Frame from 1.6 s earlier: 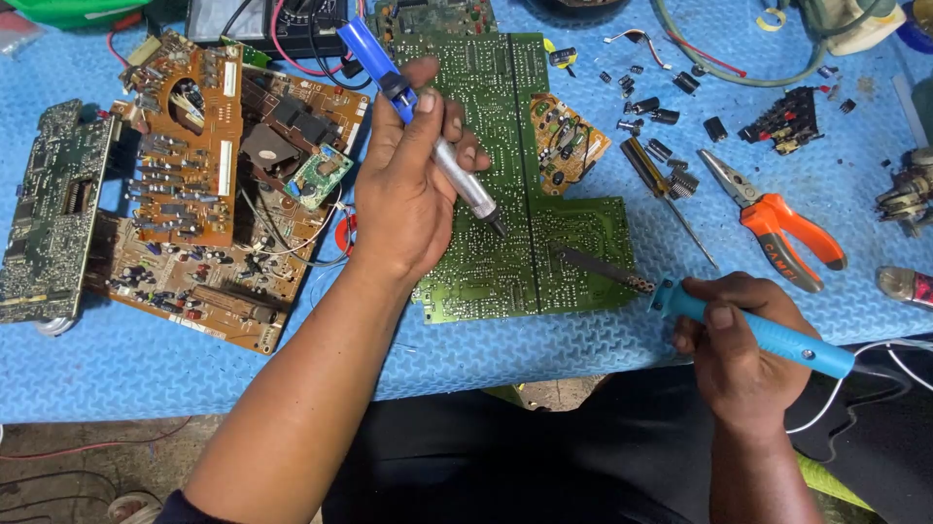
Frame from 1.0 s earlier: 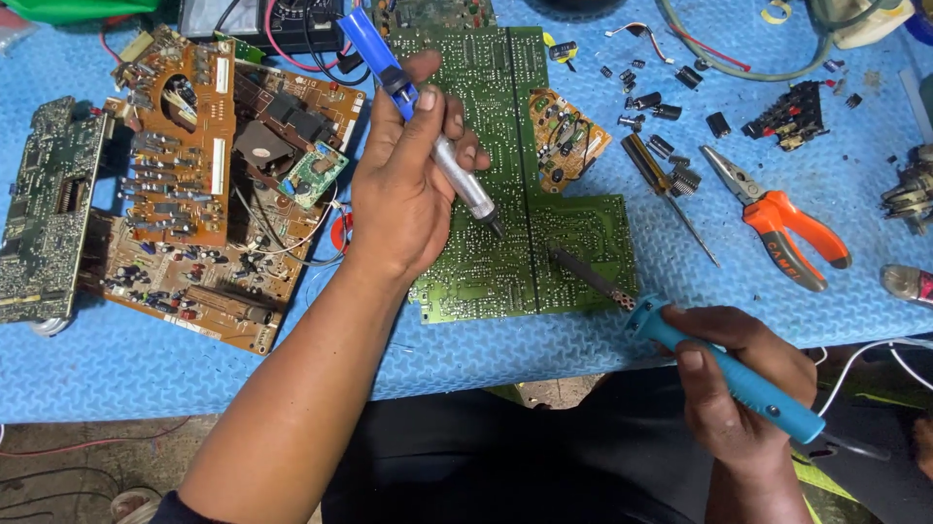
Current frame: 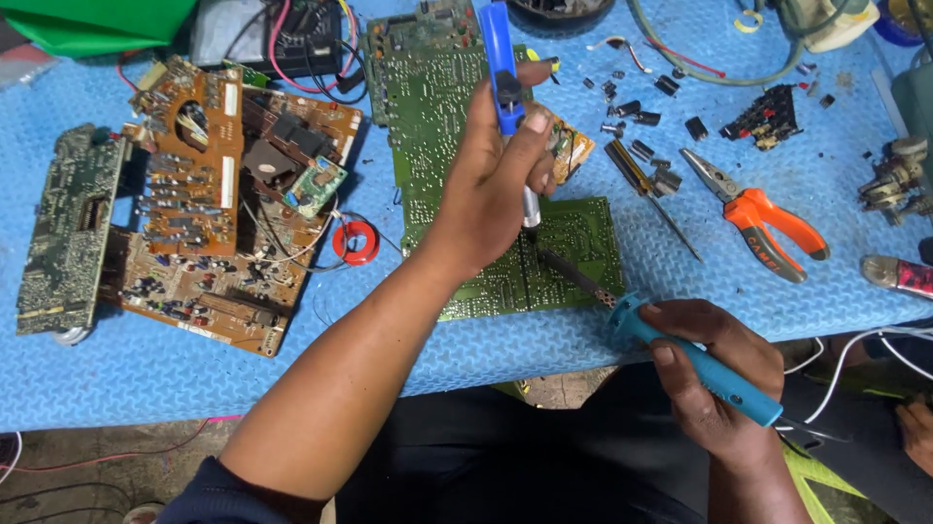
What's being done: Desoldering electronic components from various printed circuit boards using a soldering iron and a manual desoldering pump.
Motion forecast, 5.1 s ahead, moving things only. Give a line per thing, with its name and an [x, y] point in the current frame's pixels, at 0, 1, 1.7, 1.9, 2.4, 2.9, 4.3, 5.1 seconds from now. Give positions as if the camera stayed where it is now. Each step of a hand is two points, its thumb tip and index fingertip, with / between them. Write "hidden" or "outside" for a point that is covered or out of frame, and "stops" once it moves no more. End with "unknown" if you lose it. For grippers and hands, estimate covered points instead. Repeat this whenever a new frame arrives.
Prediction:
blue and silver desoldering pump: [515, 134] [576, 165] [444, 113] [429, 121] [440, 103] [449, 104] [437, 128] [505, 139]
soldering iron with light blue handle: [649, 332] [647, 336] [669, 333] [667, 333] [662, 329] [657, 334] stops
left hand: [542, 118]/[550, 69] [603, 178]/[628, 150] [420, 62]/[476, 69] [378, 52]/[448, 106] [433, 69]/[467, 51] [446, 78]/[459, 33] [411, 76]/[456, 94] [531, 128]/[539, 84]
right hand: [662, 343]/[654, 320] [661, 347]/[653, 324] [693, 344]/[685, 316] [692, 342]/[682, 314] [683, 342]/[679, 316] [675, 344]/[672, 320] [676, 355]/[675, 322] [673, 349]/[663, 326]

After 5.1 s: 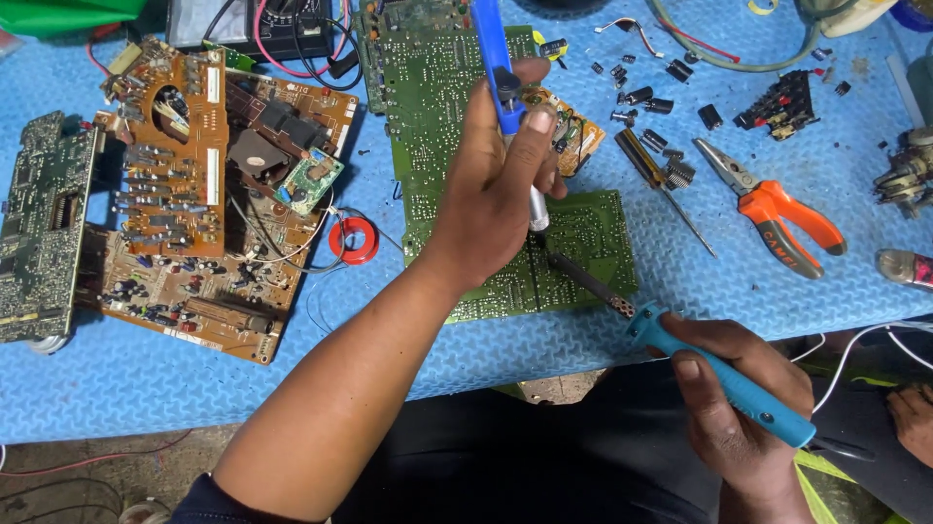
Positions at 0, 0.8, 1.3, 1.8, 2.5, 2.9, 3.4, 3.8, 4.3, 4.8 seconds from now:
blue and silver desoldering pump: [513, 131] [507, 131] [422, 101] [430, 95] [437, 94] [452, 97] [473, 112] [496, 124] [524, 135] [441, 139]
left hand: [543, 119]/[550, 71] [541, 130]/[547, 94] [376, 35]/[439, 70] [403, 33]/[457, 61] [426, 49]/[468, 52] [453, 62]/[465, 16] [486, 81]/[497, 31] [523, 104]/[537, 60] [555, 129]/[571, 81] [362, 46]/[456, 157]
right hand: [687, 353]/[676, 328] [694, 360]/[683, 330] [714, 356]/[698, 326] [708, 354]/[694, 324] [696, 351]/[688, 325] [698, 354]/[694, 324] [697, 356]/[691, 325] stops

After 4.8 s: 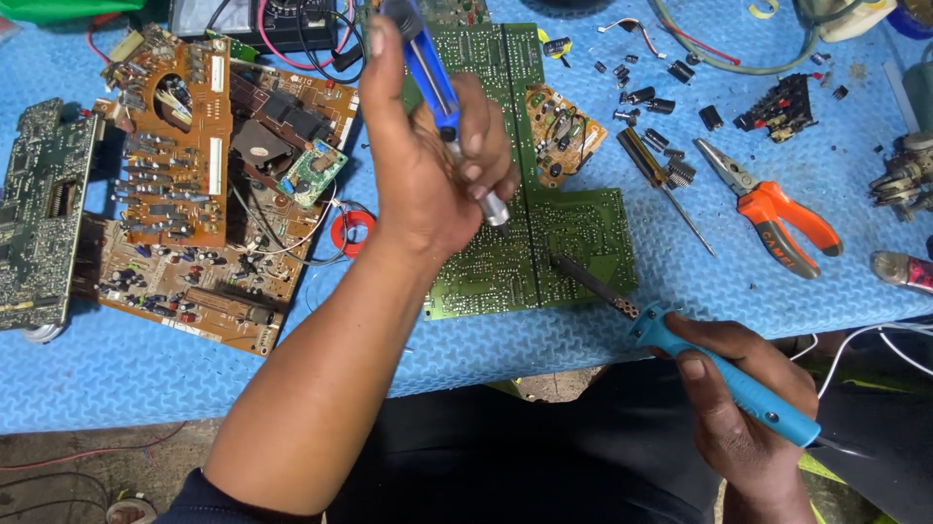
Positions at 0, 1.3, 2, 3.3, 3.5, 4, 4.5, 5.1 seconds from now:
blue and silver desoldering pump: [450, 131] [522, 132] [610, 164] [448, 89] [451, 94] [452, 90] [425, 114] [507, 122]
left hand: [376, 36]/[464, 150] [555, 115]/[560, 55] [642, 186]/[669, 143] [443, 50]/[455, 10] [448, 52]/[457, 15] [441, 47]/[467, 13] [405, 61]/[442, 60] [536, 104]/[534, 52]

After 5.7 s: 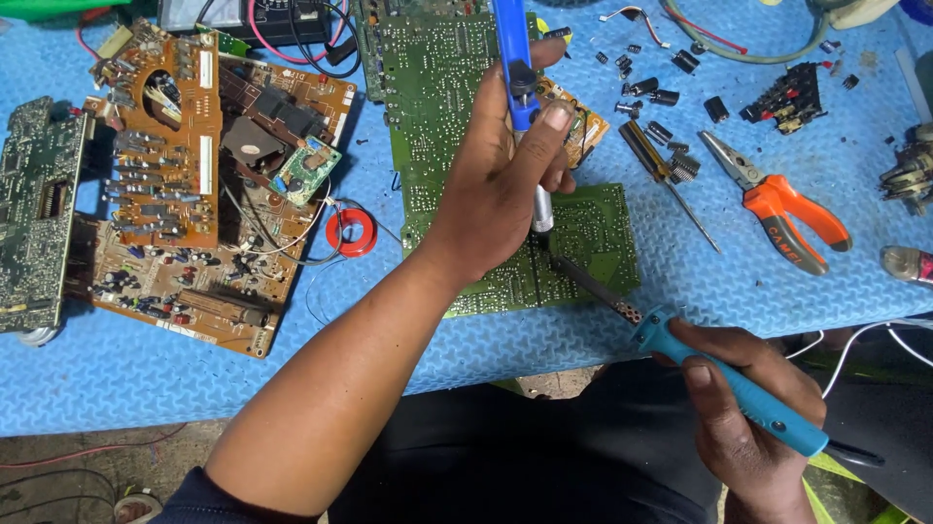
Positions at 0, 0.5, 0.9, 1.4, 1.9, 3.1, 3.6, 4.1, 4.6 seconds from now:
blue and silver desoldering pump: [525, 124] [578, 156] [531, 134] [444, 89] [457, 94] [454, 82] [464, 87] [466, 88] [484, 114]
soldering iron with light blue handle: [671, 345] [671, 344] [676, 346] [713, 337] [711, 335] [739, 339] [709, 321] [704, 309] outside
left hand: [560, 115]/[561, 43] [615, 176]/[632, 115] [571, 134]/[576, 81] [437, 42]/[446, 5] [453, 46]/[461, 9] [454, 38]/[469, 11] [466, 49]/[470, 5] [472, 47]/[475, 6] [516, 75]/[507, 28]
right hand: [697, 359]/[687, 334] [698, 360]/[687, 334] [707, 361]/[691, 331] [751, 348]/[725, 318] [748, 348]/[726, 314] [786, 348]/[764, 330] [753, 324]/[720, 309] [747, 312]/[714, 296] outside

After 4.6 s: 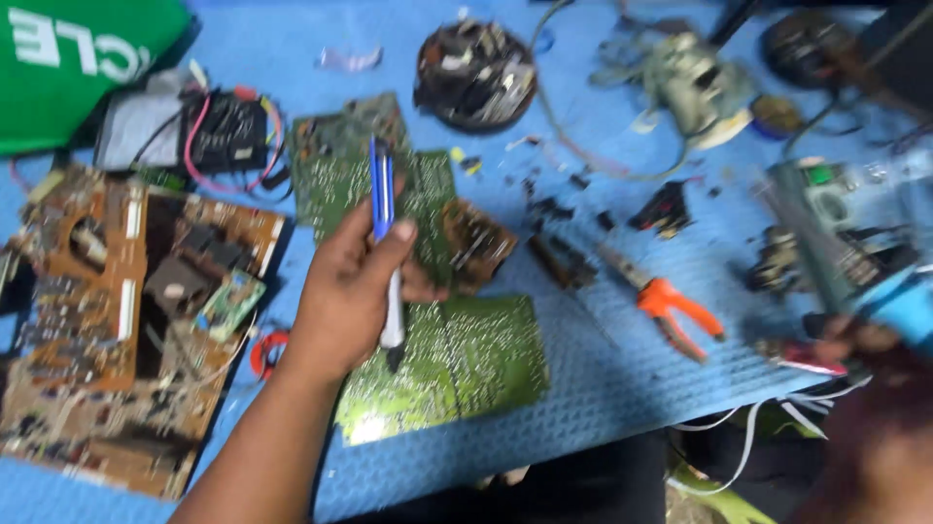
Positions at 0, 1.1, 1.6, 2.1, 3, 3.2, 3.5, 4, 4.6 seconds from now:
blue and silver desoldering pump: [388, 255] [395, 265] [395, 269] [405, 261] [405, 266] [408, 269] [408, 270] [394, 276] [364, 277]
soldering iron with light blue handle: [892, 306] outside outside hidden hidden hidden hidden hidden hidden
white cable: [755, 415] [755, 415] [755, 415] [755, 415] [810, 409] [809, 406] [812, 410] [800, 402] [759, 407]
left hand: [410, 228]/[407, 180] [427, 256]/[410, 211] [427, 257]/[412, 210] [433, 251]/[418, 208] [427, 245]/[401, 200] [429, 247]/[405, 201] [433, 247]/[409, 202] [433, 244]/[412, 193] [413, 235]/[401, 188]
right hand: [875, 325]/[845, 346] outside outside [867, 93]/[836, 97] [715, 401]/[718, 393] [728, 397]/[733, 398] [733, 415]/[738, 416] [730, 405]/[738, 408] [746, 417]/[772, 409]

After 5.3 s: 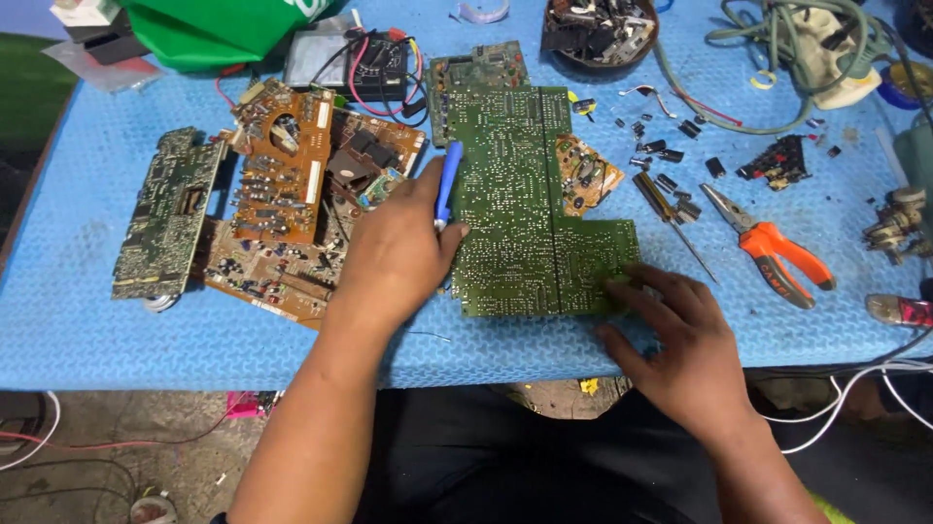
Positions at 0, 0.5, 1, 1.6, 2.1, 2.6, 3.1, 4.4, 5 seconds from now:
blue and silver desoldering pump: [440, 218] [432, 175] [436, 212] [441, 256] stops
large green and brown circuit board: [522, 204] [545, 197] [565, 175] [593, 170] [577, 187] [600, 163] [522, 216] [609, 193] [547, 222]
left hand: [461, 227]/[443, 155] [445, 234]/[440, 174] [510, 222]/[555, 195] [614, 259]/[610, 172] [583, 352]/[578, 239] [585, 349]/[593, 264] [516, 268]/[559, 231] [526, 255]/[575, 202] [540, 326]/[557, 277]
right hand: [605, 329]/[611, 283] [641, 291]/[637, 265] [653, 272]/[654, 248] [602, 309]/[605, 270] [587, 317]/[583, 307] [599, 316]/[597, 271] [668, 325]/[634, 294] [642, 341]/[643, 336] [591, 369]/[572, 349]

